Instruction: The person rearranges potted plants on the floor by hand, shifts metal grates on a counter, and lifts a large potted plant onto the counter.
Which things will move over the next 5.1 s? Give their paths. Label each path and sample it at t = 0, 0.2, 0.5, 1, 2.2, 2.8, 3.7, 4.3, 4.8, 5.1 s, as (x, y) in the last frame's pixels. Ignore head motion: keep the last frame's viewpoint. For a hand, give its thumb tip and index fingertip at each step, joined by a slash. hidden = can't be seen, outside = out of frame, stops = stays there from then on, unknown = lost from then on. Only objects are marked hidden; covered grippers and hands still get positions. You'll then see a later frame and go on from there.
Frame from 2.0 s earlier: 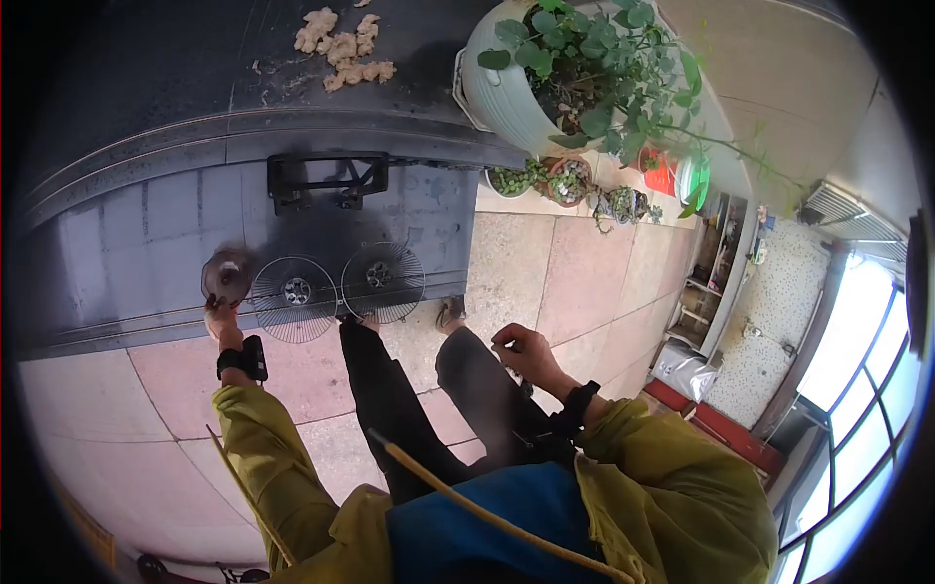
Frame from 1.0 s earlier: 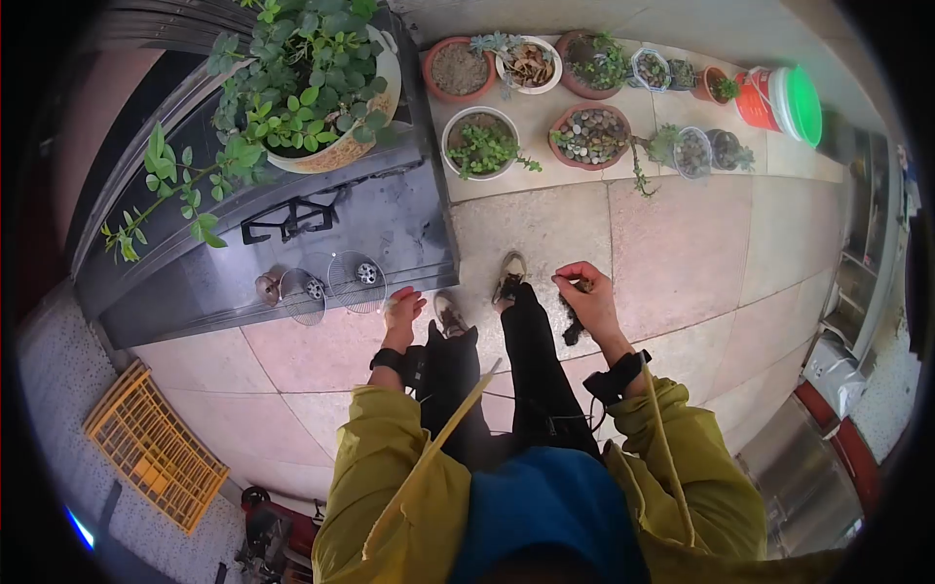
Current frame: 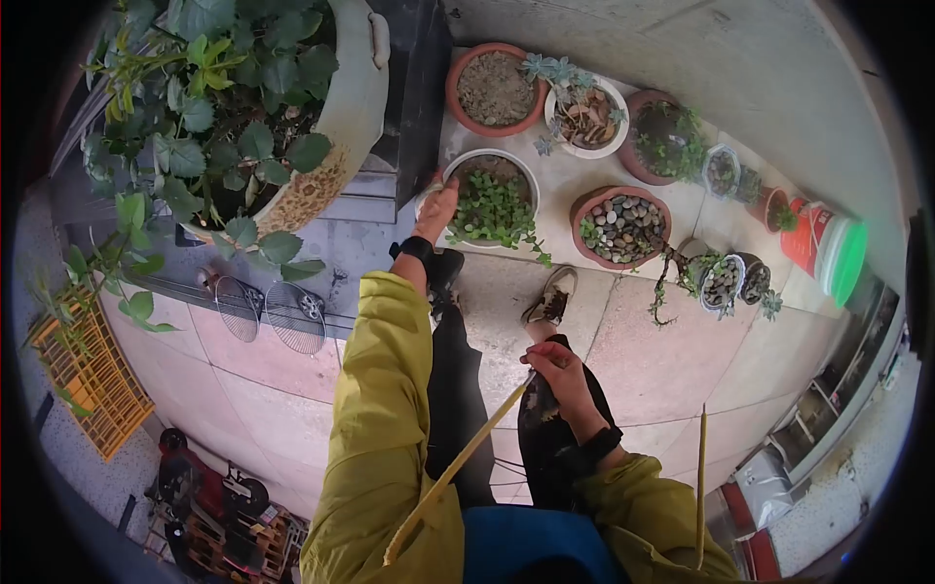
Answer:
white pot with small green leafy plant: (491, 199) (490, 199) (494, 228) (510, 253) stops
terracotta pot of bare soil: (495, 89) (495, 89) (495, 89) (495, 89) (493, 151) (502, 158) (506, 151) (497, 110) (491, 102) (493, 93)
dark gray scrubbing rag: (544, 397) (564, 386) (566, 392) (562, 346) (563, 324) (549, 320) (583, 310) stops
left hand: (454, 175)/(443, 166) (457, 178)/(444, 173) (458, 251)/(457, 249) (456, 160)/(450, 154) (459, 175)/(446, 171) (486, 189)/(476, 198) (482, 181)/(473, 175) (461, 129)/(454, 131) (464, 134)/(469, 139) (480, 149)/(475, 143)
right hand: (532, 354)/(530, 350) (556, 345)/(555, 341) (551, 349)/(549, 346) (553, 302)/(552, 298) (557, 283)/(555, 281) (543, 278)/(541, 279) (580, 270)/(577, 270) stops

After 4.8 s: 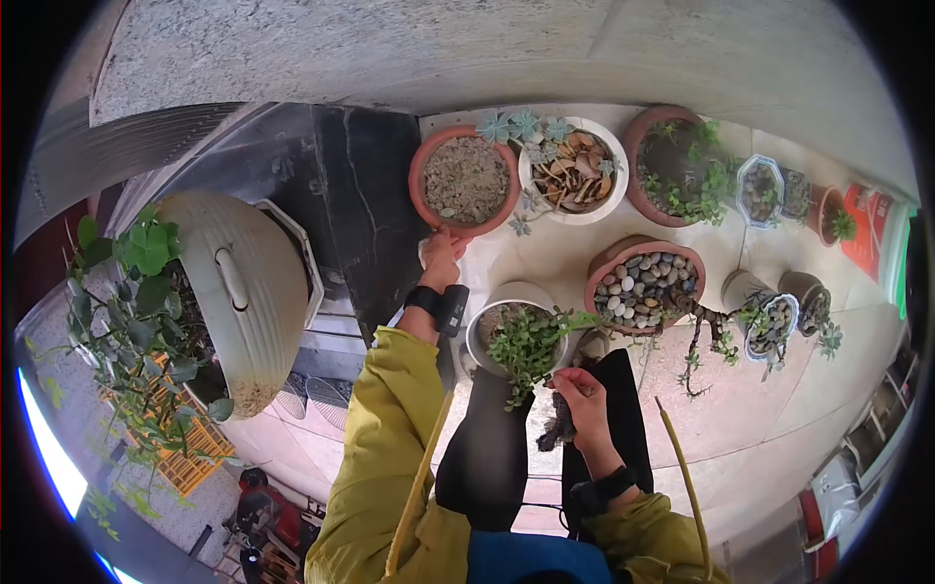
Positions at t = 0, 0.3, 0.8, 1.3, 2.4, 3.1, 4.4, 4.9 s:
white pot with small green leafy plant: (516, 337) (516, 337) (516, 337) (516, 337) (516, 337) (516, 337) (551, 432) (541, 381)
white pot with blue-green succulent and dry leaves: (573, 171) (573, 171) (574, 171) (571, 217) (585, 174) stops
dark gray scrubbing rag: (557, 422) (559, 424) (577, 431) (584, 432) (586, 430) (574, 410) (605, 473) (577, 415)
left hand: (445, 222)/(455, 223) (460, 240)/(457, 231) (581, 206)/(573, 202) (552, 245)/(546, 245) (573, 209)/(573, 209) (464, 323)/(461, 304) (504, 436)/(503, 423) (500, 383)/(497, 369)
right hand: (559, 374)/(557, 373) (560, 380)/(559, 377) (581, 386)/(579, 383) (588, 389)/(586, 385) (591, 387)/(589, 384) (578, 370)/(576, 369) (597, 443)/(601, 437) (587, 393)/(589, 386)

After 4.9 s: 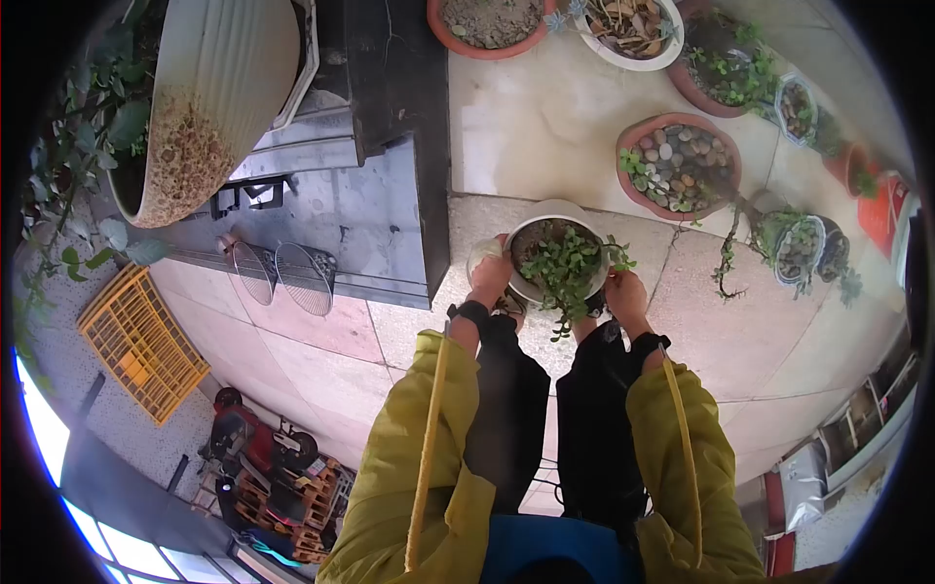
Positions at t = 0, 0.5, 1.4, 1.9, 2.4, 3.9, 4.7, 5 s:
dark gray scrubbing rag: (598, 302) (609, 318) (480, 574) (293, 574) (208, 499) (151, 320) (147, 349) (150, 365)
left hand: (511, 250)/(507, 235) (512, 255)/(506, 233) (424, 553)/(428, 542) (226, 517)/(232, 514) (154, 402)/(154, 398) (170, 304)/(169, 299) (117, 151)/(136, 120) (173, 85)/(198, 64)
right hand: (611, 275)/(613, 269) (614, 282)/(616, 270) (433, 553)/(440, 511) (237, 543)/(241, 521) (164, 462)/(177, 449) (151, 286)/(160, 283) (143, 312)/(150, 315) (149, 326)/(152, 332)

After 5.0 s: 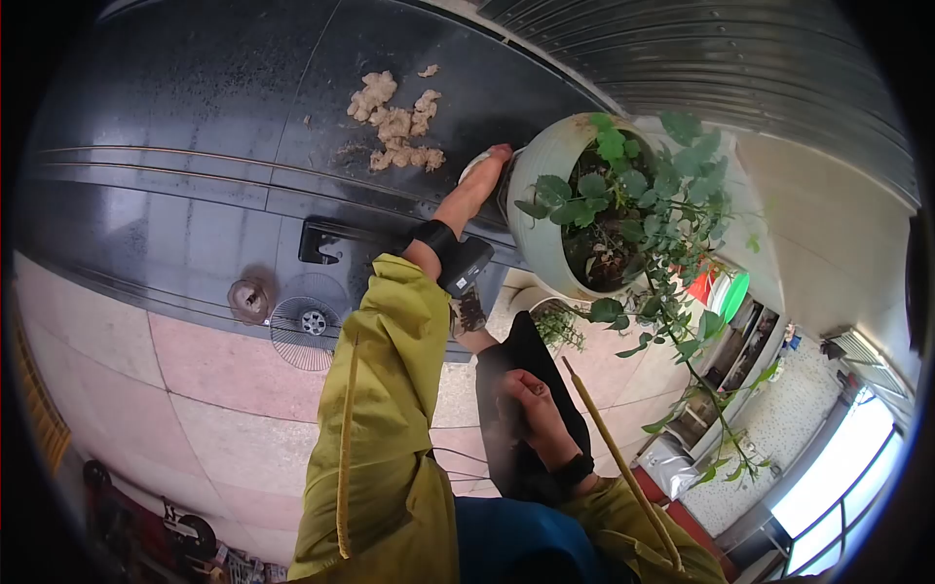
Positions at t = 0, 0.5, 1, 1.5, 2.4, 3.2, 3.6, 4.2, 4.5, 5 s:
dark gray scrubbing rag: (510, 413) (505, 444) (526, 538) (628, 490) (660, 403) (670, 367) (659, 350) (671, 346) (665, 335) (649, 340)
left hand: (506, 148)/(512, 144) (494, 188)/(512, 187) (462, 369)/(469, 359) (519, 432)/(498, 409) (603, 261)/(602, 238) (618, 209)/(612, 197) (619, 174)/(606, 161) (621, 234)/(612, 232) (623, 240)/(610, 236) (612, 228)/(603, 224)
right hand: (507, 375)/(503, 381) (508, 408)/(500, 410) (556, 510)/(546, 506) (648, 465)/(641, 464) (664, 380)/(660, 383) (668, 349)/(665, 351) (655, 336)/(652, 339) (669, 331)/(666, 332) (663, 321)/(660, 322) (646, 325)/(644, 325)

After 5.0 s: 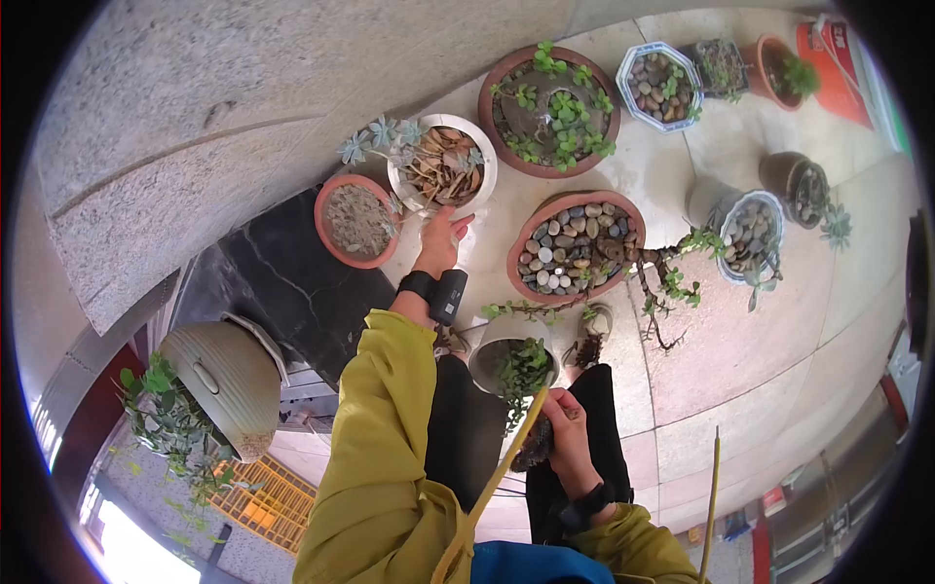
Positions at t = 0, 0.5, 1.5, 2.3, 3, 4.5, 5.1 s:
dark gray scrubbing rag: (533, 439) (523, 432) (512, 414) (507, 404) (501, 409) (494, 418) (485, 415)
left hand: (451, 201)/(453, 199) (465, 224)/(476, 225) (520, 264)/(524, 246) (551, 278)/(534, 280) (540, 277)/(539, 262) (437, 205)/(435, 201) (436, 203)/(440, 203)
right hand: (544, 395)/(539, 397) (532, 388)/(528, 393) (521, 380)/(518, 384) (515, 368)/(511, 370) (509, 373)/(504, 374) (501, 378)/(498, 381) (494, 375)/(488, 379)

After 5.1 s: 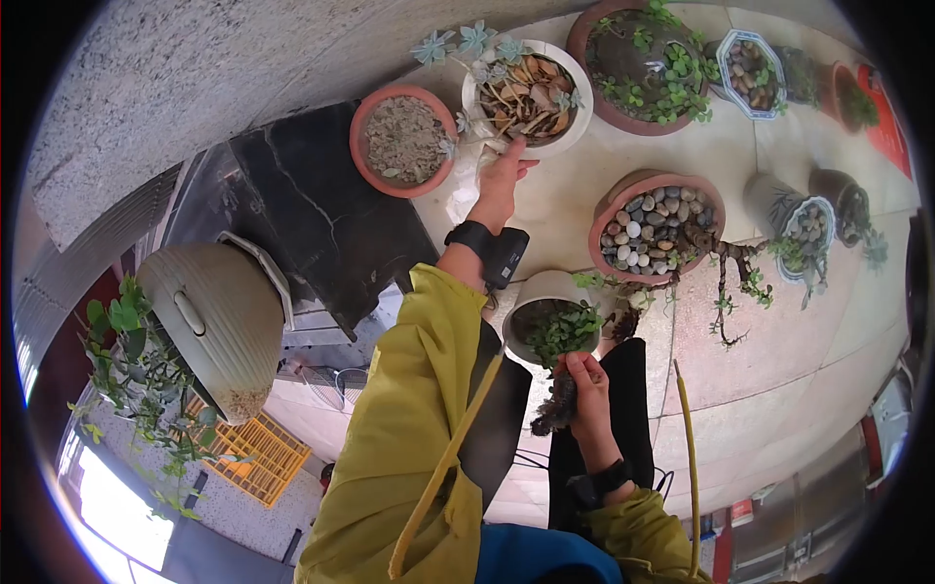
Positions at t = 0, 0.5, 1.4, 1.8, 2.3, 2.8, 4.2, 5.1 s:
terracotta pot of bare soil: (403, 140) (403, 140) (407, 140) (420, 168) (481, 224) (513, 237) (523, 238) (523, 238)
white pot with blue-green succulent and dry leaves: (526, 98) (527, 99) (527, 99) (527, 99) (527, 99) (527, 99) (527, 99) (501, 127)
dark gray scrubbing rag: (557, 400) (539, 402) (524, 398) (522, 400) (522, 400) (518, 398) (530, 385) (542, 392)
left hand: (522, 135)/(520, 138) (488, 191)/(483, 180) (405, 178)/(407, 178) (424, 206)/(426, 206) (459, 256)/(459, 254) (476, 251)/(473, 259) (462, 92)/(463, 88) (454, 144)/(451, 154)
right hand: (573, 352)/(563, 356) (546, 354)/(540, 358) (526, 350)/(522, 351) (525, 351)/(521, 354) (526, 353)/(521, 356) (522, 348)/(518, 352) (538, 334)/(535, 338) (549, 342)/(543, 345)

